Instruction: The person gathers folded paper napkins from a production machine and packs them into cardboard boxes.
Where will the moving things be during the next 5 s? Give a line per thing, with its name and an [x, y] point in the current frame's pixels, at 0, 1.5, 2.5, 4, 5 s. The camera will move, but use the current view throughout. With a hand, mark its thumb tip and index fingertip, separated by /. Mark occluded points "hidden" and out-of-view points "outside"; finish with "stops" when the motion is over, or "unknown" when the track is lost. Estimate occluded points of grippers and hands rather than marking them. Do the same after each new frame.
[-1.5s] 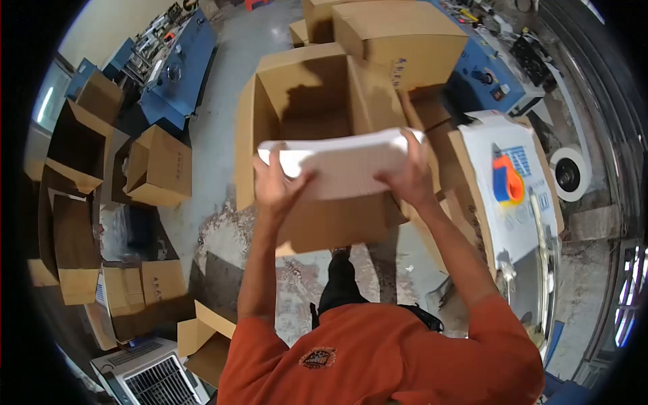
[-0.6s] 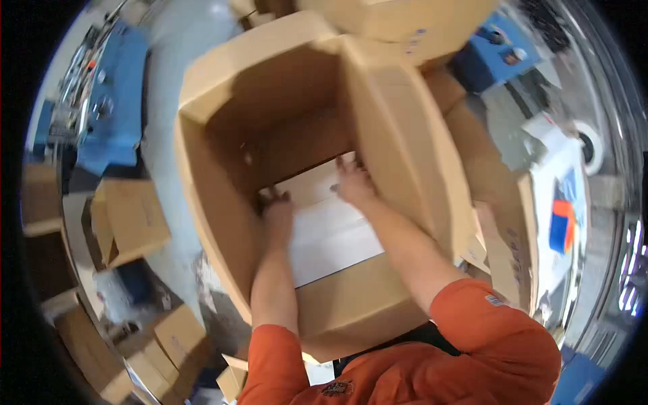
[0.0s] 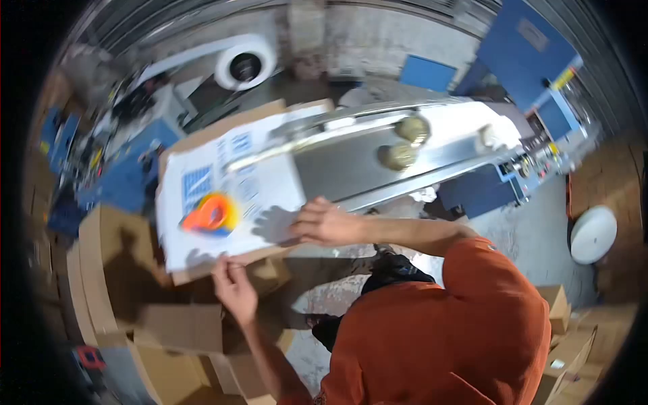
long stack of white folded napkins: [458, 120] [463, 100] outside hidden hidden
round brass-colored weight: [412, 130] [412, 130] [412, 130] [412, 130] [474, 103]
left hand: [232, 269]/[223, 258] [399, 133]/[374, 133] outside [254, 258]/[248, 249] [464, 114]/[455, 108]
right hand: [306, 243]/[295, 231] [454, 119]/[457, 104] [180, 378]/[160, 355] [380, 255]/[371, 238] [479, 121]/[479, 105]

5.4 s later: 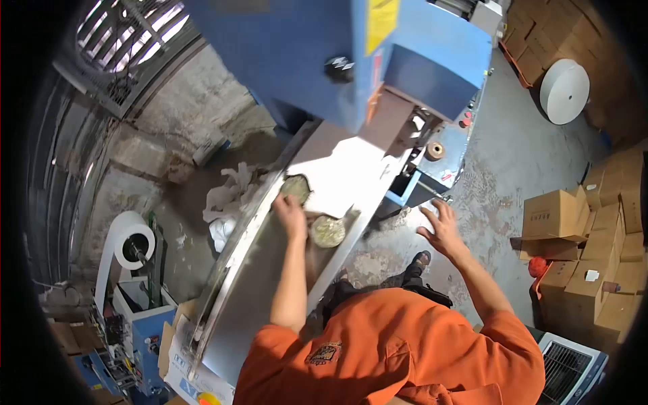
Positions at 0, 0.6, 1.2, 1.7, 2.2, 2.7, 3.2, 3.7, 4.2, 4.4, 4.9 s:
left hand: [291, 196]/[285, 194] [316, 193]/[297, 211] [344, 196]/[334, 212] [484, 219]/[481, 224] [523, 213]/[515, 220] [534, 257]/[532, 259] [509, 236]/[509, 236] [531, 174]/[528, 180] [531, 167]/[528, 175] [531, 171]/[527, 179] [527, 209]/[524, 214]
right hand: [419, 231]/[423, 210] [512, 186]/[516, 170] [527, 172]/[527, 170] [506, 113]/[504, 110] [495, 121]/[487, 117] [508, 163]/[498, 161] [489, 102]/[482, 98] [473, 77]/[470, 76] [468, 78]/[466, 76] [470, 77]/[466, 76] [466, 90]/[462, 87]

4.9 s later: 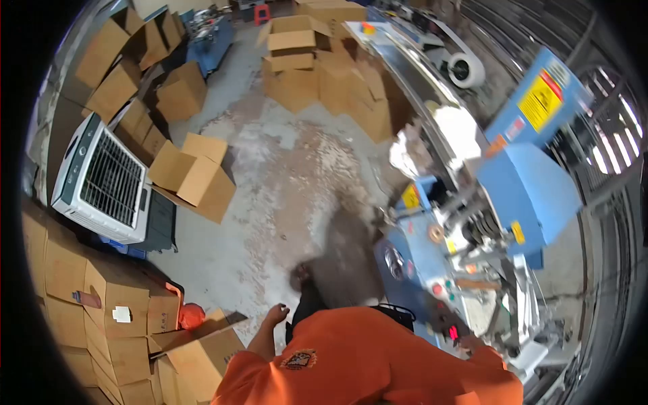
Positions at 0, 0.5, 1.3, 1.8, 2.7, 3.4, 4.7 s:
left hand: [289, 309]/[284, 307] [242, 204]/[241, 203] [212, 182]/[211, 188] [193, 86]/[193, 89] [206, 50]/[206, 52] [230, 36]/[230, 38] [304, 6]/[303, 7]
right hand: [450, 340]/[454, 340] [386, 261]/[391, 266] [265, 77]/[266, 77] [251, 59]/[253, 60] [261, 44]/[263, 46] [271, 14]/[273, 16] [308, 17]/[309, 19]

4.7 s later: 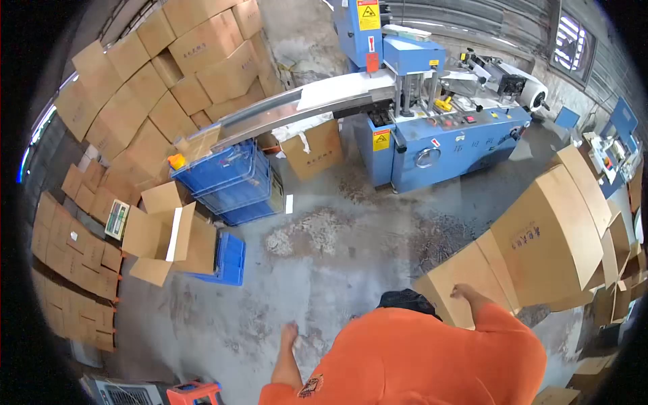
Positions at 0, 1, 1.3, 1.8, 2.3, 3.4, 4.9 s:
small bunch of white folded napkins: hidden [295, 109] [305, 105] [308, 115] [285, 98] [305, 85] [275, 105]
left hand: [296, 324]/[295, 329] [291, 108]/[288, 105] [301, 99]/[302, 103] [306, 112]/[305, 114] [281, 100]/[284, 101] [284, 102]/[283, 104] [273, 104]/[266, 106]
right hand: [448, 297]/[452, 293] [369, 154]/[371, 151] [355, 151]/[360, 150] [329, 95]/[330, 92] [295, 98]/[287, 87] [302, 83]/[307, 82] [278, 109]/[281, 100]

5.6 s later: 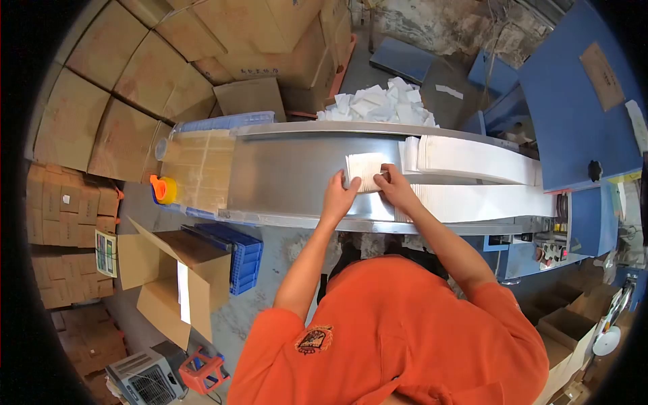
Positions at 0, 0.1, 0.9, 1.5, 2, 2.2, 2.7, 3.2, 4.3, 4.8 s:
small bunch of white folded napkins: [366, 171] [362, 171] [365, 169] [364, 165] [354, 168] [355, 162] [355, 163] [352, 161] hidden hidden
long stack of white folded napkins: [474, 159] [474, 159] [474, 159] [474, 159] [474, 159] [474, 159] [474, 159] [474, 159] [452, 156] [441, 155]
left hand: [354, 177]/[345, 173] [359, 179]/[350, 173] [359, 190]/[349, 161] [355, 189]/[348, 161] [340, 173]/[344, 168] [355, 174]/[350, 163] [355, 181]/[345, 156] [357, 174]/[342, 154] [402, 156]/[389, 141] [385, 155]/[377, 150]
right hand: [377, 175]/[377, 169] [373, 177]/[374, 170] [376, 185]/[378, 156] [370, 180]/[374, 152] [374, 162]/[370, 164] [363, 176]/[365, 160] [363, 181]/[364, 153] [372, 164]/[376, 162] [434, 180]/[440, 156] [478, 158]/[494, 158]

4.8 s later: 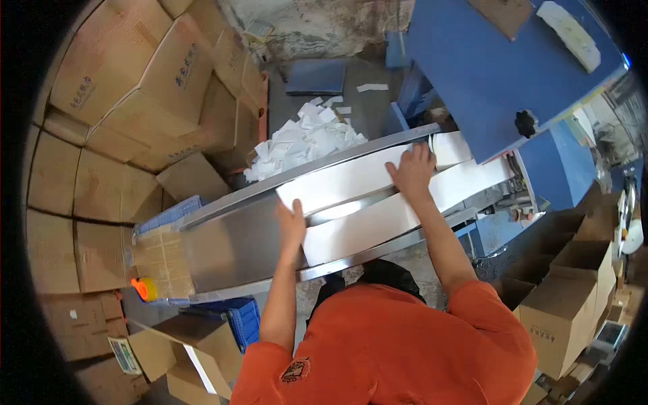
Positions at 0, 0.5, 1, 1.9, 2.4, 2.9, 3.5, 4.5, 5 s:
long stack of white folded napkins: [352, 177] [311, 195] [175, 345] [196, 369] stops
long stack of white folded napkins: [390, 217] [390, 217] [390, 217] [390, 217] [390, 217] [370, 217] [291, 249] [159, 373] [184, 350]
left hand: [296, 202]/[290, 198] [297, 204]/[270, 195] [182, 351]/[169, 354] [200, 380]/[200, 381] [178, 345]/[174, 339] [310, 226]/[302, 223] [232, 244]/[227, 245] [166, 375]/[169, 380] [192, 352]/[193, 357]
right hand: [390, 163]/[409, 154] [343, 197]/[348, 161] [188, 332]/[166, 310] [195, 356]/[189, 349] [188, 339]/[179, 334] [431, 178]/[452, 168] [372, 208]/[381, 186] [164, 361]/[154, 349] [188, 341]/[181, 330]

